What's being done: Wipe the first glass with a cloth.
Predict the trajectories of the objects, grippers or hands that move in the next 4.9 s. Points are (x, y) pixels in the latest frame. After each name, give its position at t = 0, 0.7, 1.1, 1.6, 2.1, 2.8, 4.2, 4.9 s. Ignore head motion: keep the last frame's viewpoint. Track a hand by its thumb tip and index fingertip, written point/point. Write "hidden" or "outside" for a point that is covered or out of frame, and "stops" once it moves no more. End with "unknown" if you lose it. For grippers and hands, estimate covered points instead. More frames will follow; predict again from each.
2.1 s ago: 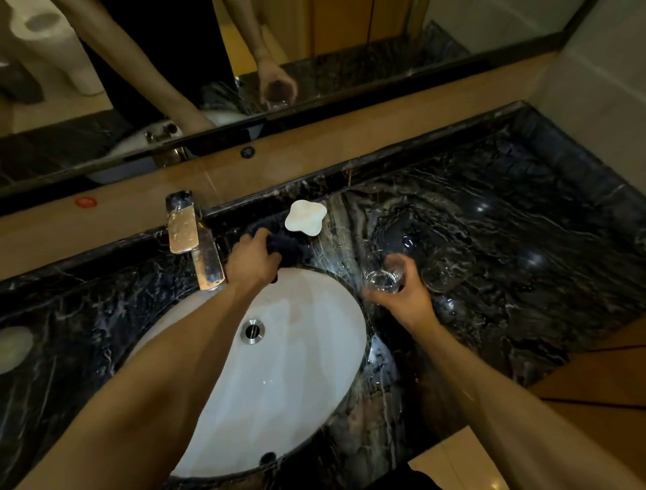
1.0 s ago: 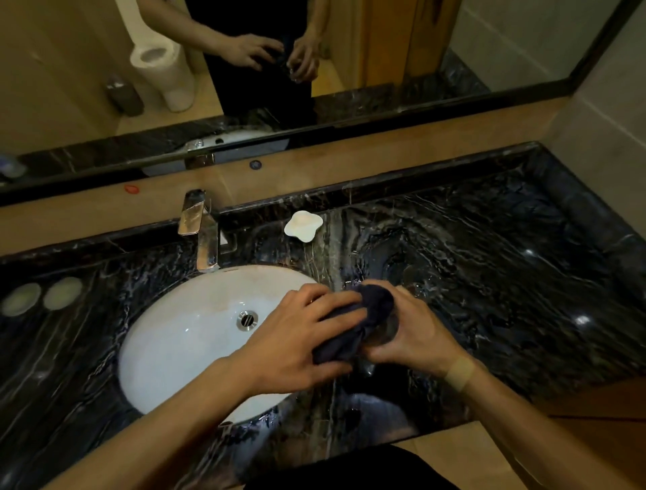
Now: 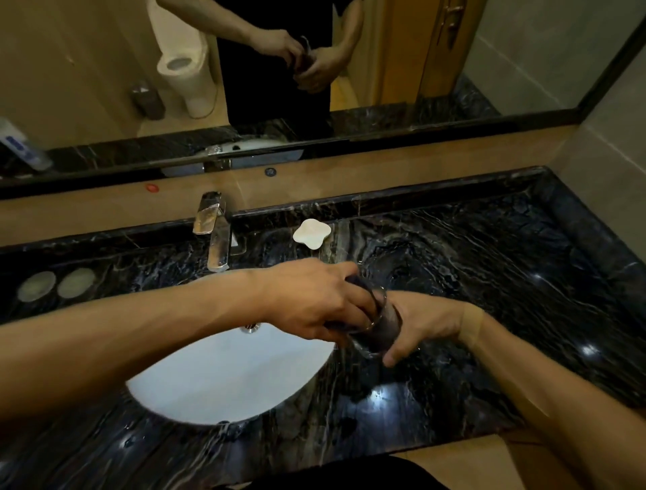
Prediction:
dark navy cloth: (365, 318) (364, 286) (365, 299) (368, 267) (362, 287) (379, 259) (366, 276) (375, 250)
clear drinking glass: (373, 323) (373, 279) (377, 304) (377, 263) (375, 278) (386, 248) (380, 269) (379, 243)
left hand: (348, 340)/(365, 327) (372, 311)/(375, 288) (349, 319)/(370, 315) (359, 282)/(380, 267) (351, 302)/(374, 294) (390, 275)/(384, 264) (372, 296)/(374, 277) (392, 271)/(384, 256)
right hand: (383, 364)/(350, 319) (363, 293)/(382, 254) (380, 346)/(345, 279) (361, 286)/(373, 235) (360, 318)/(355, 250) (379, 259)/(396, 222) (379, 313)/(355, 247) (367, 264)/(388, 217)

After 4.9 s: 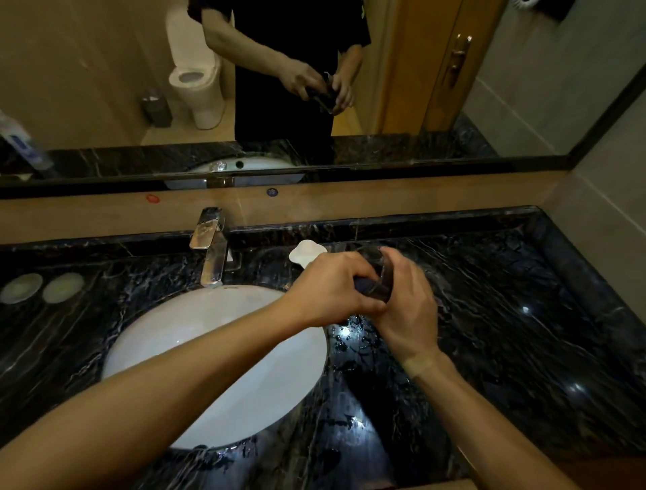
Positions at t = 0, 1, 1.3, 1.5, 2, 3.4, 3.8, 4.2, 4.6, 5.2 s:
dark navy cloth: (371, 280) (349, 275) (342, 247) (370, 268) (345, 284) (329, 256) (322, 258) (323, 243) (317, 251) (333, 247)
clear drinking glass: (376, 273) (375, 271) (395, 271) (398, 270) (361, 301) (353, 277) (349, 281) (347, 273) (344, 277) (357, 270)
left hand: (386, 303)/(380, 286) (376, 269)/(375, 263) (345, 250)/(342, 224) (389, 285)/(369, 243) (340, 253)/(360, 264) (326, 258)/(318, 236) (310, 247)/(324, 242) (326, 252)/(317, 222) (304, 243)/(322, 241) (328, 245)/(330, 223)
right hand: (362, 293)/(386, 248) (358, 292)/(388, 235) (380, 258)/(403, 238) (392, 244)/(391, 245) (363, 270)/(361, 257) (348, 237)/(348, 245) (359, 244)/(342, 239) (355, 223)/(341, 236) (355, 236)/(334, 238) (358, 224)/(343, 235)

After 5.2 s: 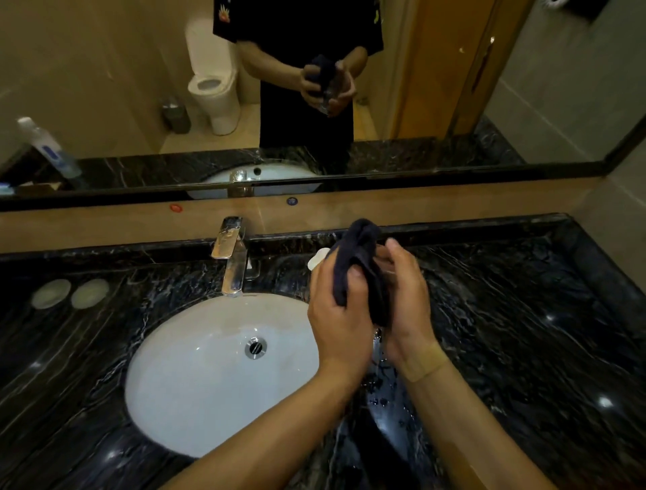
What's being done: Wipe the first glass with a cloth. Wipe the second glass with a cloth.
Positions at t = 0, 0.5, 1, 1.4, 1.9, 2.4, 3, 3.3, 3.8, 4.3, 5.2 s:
dark navy cloth: (361, 265) (343, 262) (357, 259) (347, 257) (354, 254) (356, 249) (344, 265) (342, 269) (344, 288) (321, 342) (331, 350)
clear drinking glass: (384, 286) (375, 284) (383, 287) (375, 280) (381, 284) (378, 275) (373, 273) (370, 285) (366, 310) (380, 331) (377, 325)
left hand: (356, 263)/(358, 240) (340, 257)/(341, 242) (350, 257)/(353, 238) (340, 253)/(344, 241) (353, 245)/(364, 245) (348, 234)/(362, 247) (336, 251)/(342, 245) (335, 253)/(348, 254) (337, 273)/(349, 275) (318, 323)/(326, 323) (322, 335)/(334, 336)
right hand: (385, 240)/(368, 249) (427, 243)/(391, 255) (389, 249)/(368, 259) (427, 231)/(387, 248) (396, 252)/(381, 264) (386, 259)/(375, 246) (379, 264)/(365, 245) (380, 275)/(369, 257) (373, 305)/(362, 287) (395, 319)/(384, 311) (389, 319)/(394, 315)

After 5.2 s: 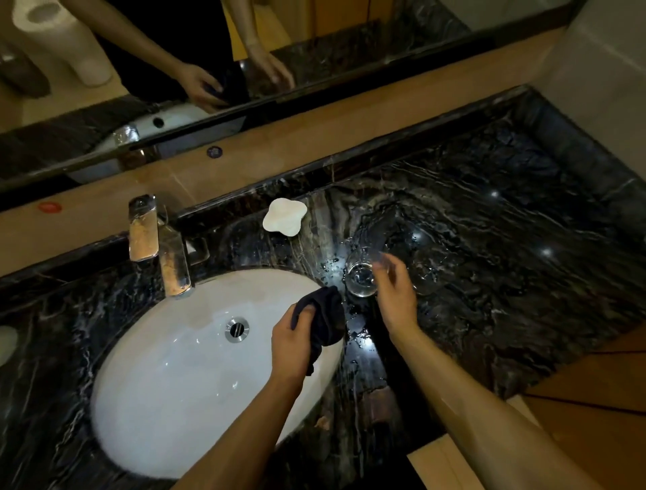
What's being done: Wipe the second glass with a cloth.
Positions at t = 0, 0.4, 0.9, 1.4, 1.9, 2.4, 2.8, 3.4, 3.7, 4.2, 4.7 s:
dark navy cloth: (323, 319) (341, 333) (354, 348) (446, 276) (418, 244) (424, 309) (397, 334) (397, 284) (374, 296) (392, 257) (391, 310)
clear drinking glass: (363, 273) (373, 286) stops
clear drinking glass: (424, 270) (424, 270) (434, 271) (487, 259) (477, 241) (437, 286) (446, 323) (426, 250) (435, 292) (422, 232) (410, 288)
left hand: (307, 306)/(321, 302) (326, 317)/(340, 313) (338, 331)/(352, 323) (422, 270)/(426, 226) (449, 257)/(447, 215) (442, 343)/(444, 307) (420, 352)/(426, 335) (410, 293)/(428, 262) (410, 308)/(426, 300) (424, 263)/(402, 221) (391, 342)/(407, 313)
right hand: (375, 261)/(377, 254) (417, 309)/(468, 261) (415, 285)/(439, 247) (472, 272)/(467, 214) (437, 283)/(453, 194) (426, 340)/(400, 247) (453, 369)/(388, 306) (427, 289)/(400, 212) (463, 335)/(409, 288) (398, 281)/(412, 200) (414, 346)/(379, 272)

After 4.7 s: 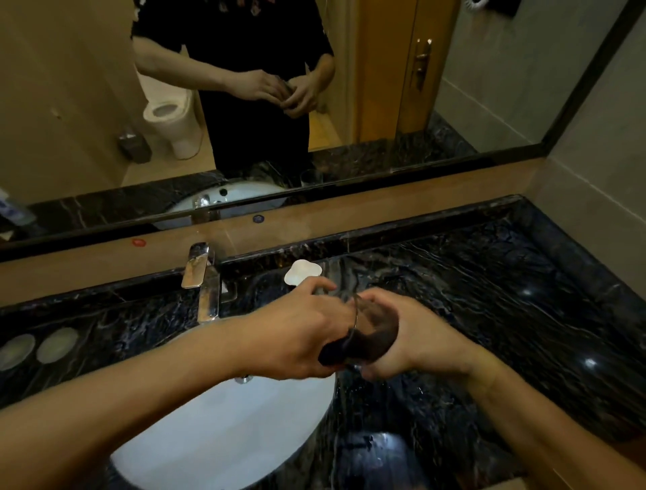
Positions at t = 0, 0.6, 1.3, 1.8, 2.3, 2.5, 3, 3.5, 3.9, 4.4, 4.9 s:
dark navy cloth: (351, 338) (353, 292) (345, 335) (361, 293) (356, 318) (349, 275) (358, 342) (350, 283) (358, 362) (347, 295) (331, 292)
clear drinking glass: (370, 328) (356, 286) (359, 323) (365, 289) (369, 307) (353, 273) (381, 326) (354, 281) (391, 352) (352, 291) (403, 327)
left hand: (347, 361)/(363, 343) (381, 313)/(368, 289) (346, 353)/(351, 334) (378, 313)/(363, 289) (367, 341)/(366, 318) (371, 299)/(362, 268) (352, 347)/(368, 337) (370, 308)/(359, 291) (353, 379)/(369, 353) (367, 326)/(356, 306) (320, 292)/(338, 272)
right hand: (368, 373)/(350, 313) (355, 304)/(355, 254) (354, 368)/(329, 309) (356, 330)/(350, 263) (367, 351)/(343, 290) (353, 298)/(359, 242) (379, 372)/(350, 315) (351, 310)/(350, 251) (388, 404)/(338, 360) (343, 333)/(337, 262) (402, 359)/(353, 302)

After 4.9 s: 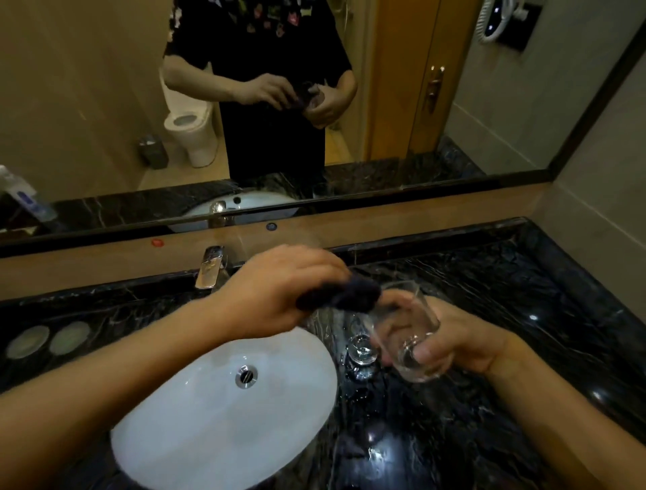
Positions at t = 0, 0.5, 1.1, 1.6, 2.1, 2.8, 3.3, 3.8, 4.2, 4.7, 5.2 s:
dark navy cloth: (341, 295) (369, 296) (348, 280) (357, 278) (341, 282) (334, 277) (331, 272) (324, 262) (320, 274) (312, 290) (299, 282)
clear drinking glass: (408, 332) (397, 286) (381, 286) (385, 273) (371, 296) (363, 302) (358, 288) (346, 288) (346, 297) (343, 280) (326, 288)
left hand: (331, 295)/(349, 277) (384, 304)/(373, 262) (340, 258)/(348, 241) (377, 294)/(363, 258) (342, 258)/(343, 240) (331, 256)/(341, 240) (328, 268)/(324, 242) (318, 248)/(330, 236) (313, 257)/(319, 239) (312, 273)/(312, 254) (299, 263)/(307, 249)
right hand: (406, 362)/(361, 307) (383, 263)/(399, 245) (375, 261)/(399, 245) (387, 241)/(387, 239) (387, 260)/(367, 254) (360, 266)/(346, 253) (339, 253)/(346, 255) (356, 240)/(336, 246) (323, 257)/(336, 262) (344, 238)/(349, 242) (304, 266)/(328, 249)

